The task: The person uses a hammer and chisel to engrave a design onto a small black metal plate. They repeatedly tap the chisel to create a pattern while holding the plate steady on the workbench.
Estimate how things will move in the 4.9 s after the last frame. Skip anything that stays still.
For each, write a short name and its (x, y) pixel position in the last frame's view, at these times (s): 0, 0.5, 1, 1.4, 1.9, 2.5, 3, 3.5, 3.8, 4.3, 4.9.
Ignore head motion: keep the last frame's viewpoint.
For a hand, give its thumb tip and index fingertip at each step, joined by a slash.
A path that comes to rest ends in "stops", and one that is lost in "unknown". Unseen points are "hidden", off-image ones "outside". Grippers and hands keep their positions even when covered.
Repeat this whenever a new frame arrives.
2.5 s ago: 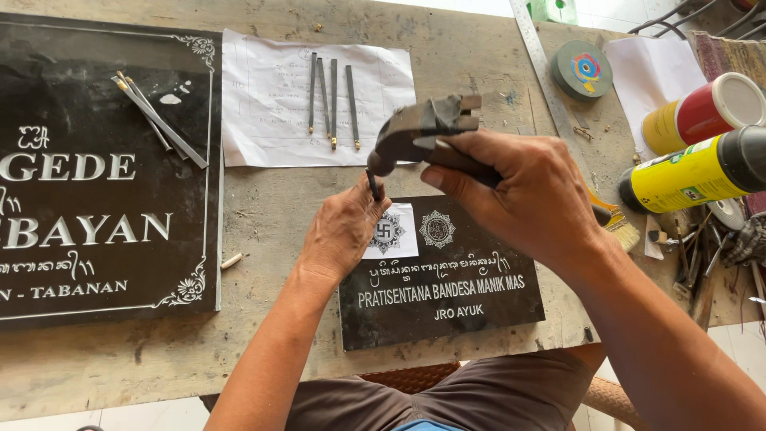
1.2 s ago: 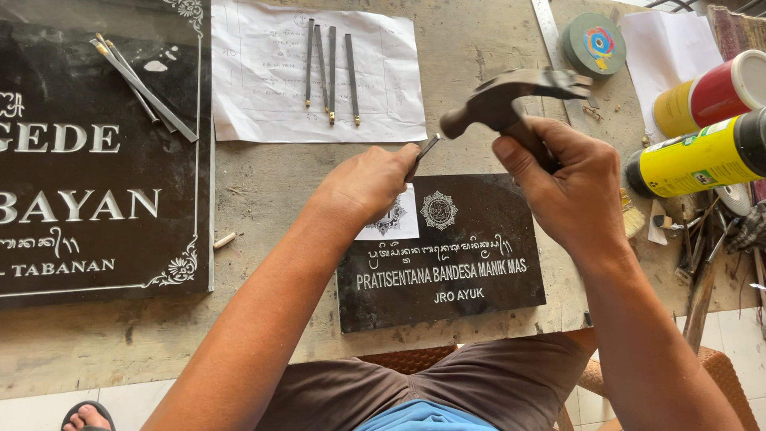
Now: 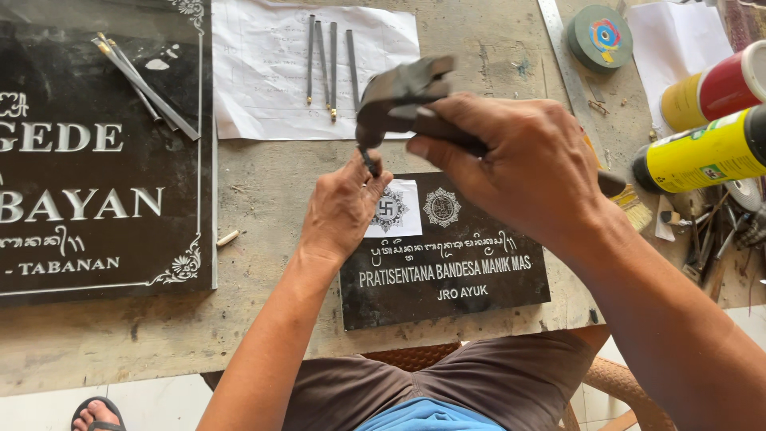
claw hammer: (433, 122) (458, 110) (491, 104) (502, 119) (469, 153) (443, 141) (440, 129) (457, 111) (468, 113) (524, 130) (567, 178)
thin steel chisel: (371, 165) (385, 158) (397, 151) (398, 154) (372, 172) (376, 174) (377, 168) (389, 161) (398, 161) (378, 141) (443, 173)
left hand: (387, 178)/(380, 153) (396, 178)/(388, 168) (402, 178)/(392, 166) (401, 179)/(399, 160) (389, 177)/(378, 169) (391, 181)/(382, 172) (390, 180)/(380, 162) (399, 179)/(387, 170) (404, 179)/(396, 164) (391, 165)/(383, 147) (417, 190)/(423, 178)
right hand: (414, 149)/(424, 116) (441, 131)/(448, 101) (464, 126)/(472, 108) (480, 139)/(490, 116) (446, 172)/(453, 142) (420, 163)/(437, 135) (416, 154)/(426, 124) (436, 135)/(443, 97) (450, 123)/(456, 96) (503, 153)/(510, 135) (546, 190)/(551, 183)

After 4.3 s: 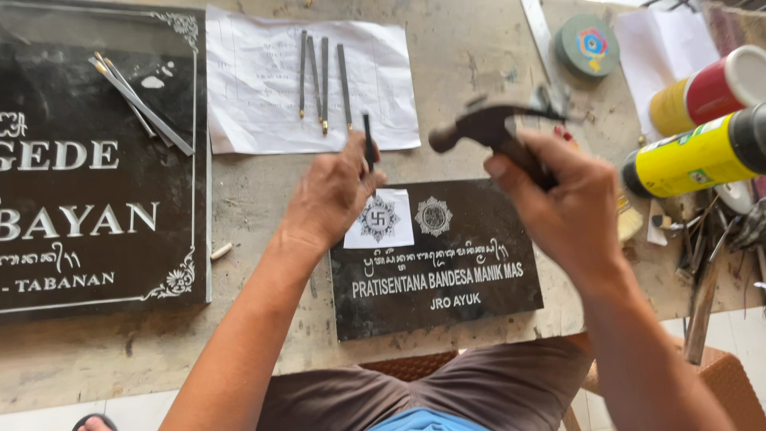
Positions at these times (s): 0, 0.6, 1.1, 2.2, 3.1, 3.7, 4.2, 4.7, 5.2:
claw hammer: (509, 141) (553, 187) (526, 178) (435, 151) (478, 162) (460, 149) (421, 158) (431, 174) (518, 175)
thin steel chisel: (370, 153) (435, 183) (427, 178) (384, 184) (375, 185) (368, 181) (373, 186) (357, 192) (266, 166)
left hand: (383, 176)/(374, 159) (409, 200)/(416, 188) (409, 200)/(410, 188) (393, 195)/(387, 172) (391, 191)/(379, 190) (386, 193)/(374, 186) (389, 194)/(379, 182) (368, 187)/(360, 182) (299, 158)/(283, 155)
right hand: (490, 165)/(496, 146) (534, 199)/(539, 192) (507, 188)/(516, 167) (421, 166)/(436, 142) (459, 182)/(464, 151) (442, 166)/(447, 142) (407, 177)/(411, 134) (425, 197)/(429, 156) (494, 193)/(496, 157)

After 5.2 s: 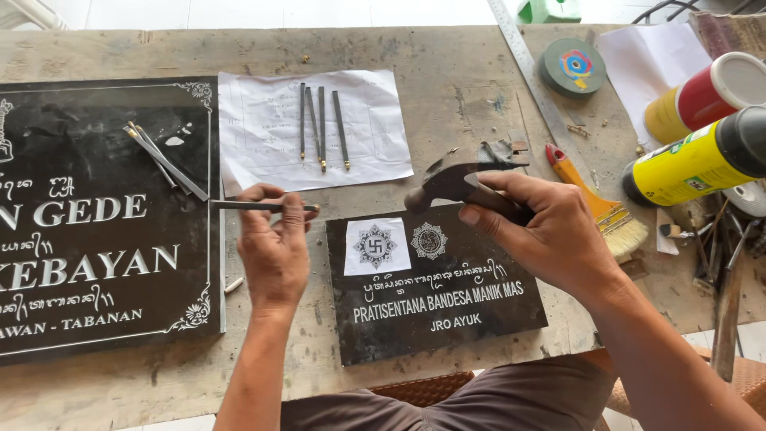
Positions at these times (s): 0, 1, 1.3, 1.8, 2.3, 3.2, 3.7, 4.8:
claw hammer: (488, 198) (395, 196) (381, 193) (391, 173) (431, 157) (486, 202) (469, 218) (444, 203)
thin steel chisel: (263, 206) (357, 216) (352, 217) (361, 207) (378, 197) (268, 203) (347, 207) (364, 204)
left hand: (291, 196)/(278, 195) (367, 216)/(358, 207) (370, 218)/(360, 209) (377, 215)/(367, 207) (387, 216)/(377, 206) (296, 195)/(290, 198) (368, 211)/(359, 214) (386, 218)/(376, 202)
right hand: (466, 216)/(467, 183) (381, 217)/(386, 182) (371, 214)/(372, 175) (381, 192)/(382, 152) (417, 174)/(422, 146) (470, 214)/(473, 200) (452, 231)/(458, 212) (428, 222)/(439, 209)

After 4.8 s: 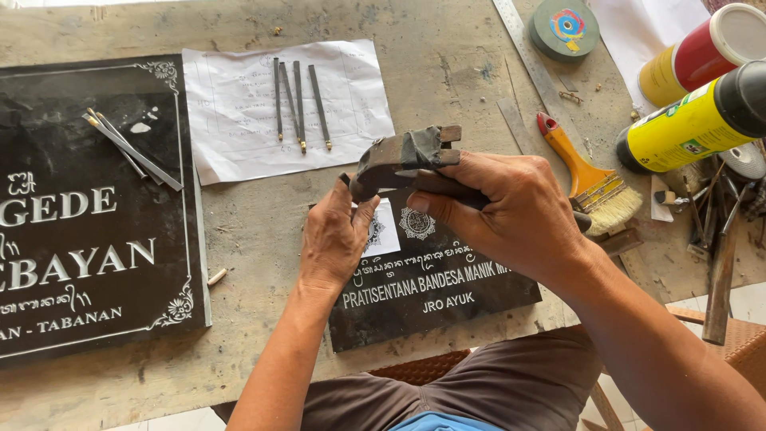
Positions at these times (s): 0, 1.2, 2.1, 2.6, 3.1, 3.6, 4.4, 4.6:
claw hammer: (431, 181) (393, 168) (421, 144) (425, 152) (438, 167) (423, 177) (375, 160) (390, 151)
thin steel chisel: (349, 187) (352, 196) (371, 186) (338, 166) (355, 181) (349, 199) (352, 194) (353, 189)
left hand: (373, 200)/(362, 184) (370, 200)/(361, 189) (385, 200)/(375, 188) (365, 180)/(350, 161) (374, 192)/(358, 172) (368, 200)/(358, 187) (369, 200)/(356, 191) (371, 199)/(360, 186)
right hand: (415, 203)/(426, 188) (382, 191)/(383, 143) (403, 161)/(409, 126) (407, 173)/(413, 137) (418, 185)/(423, 154) (408, 196)/(415, 169) (364, 185)/(364, 141) (376, 177)/(379, 135)

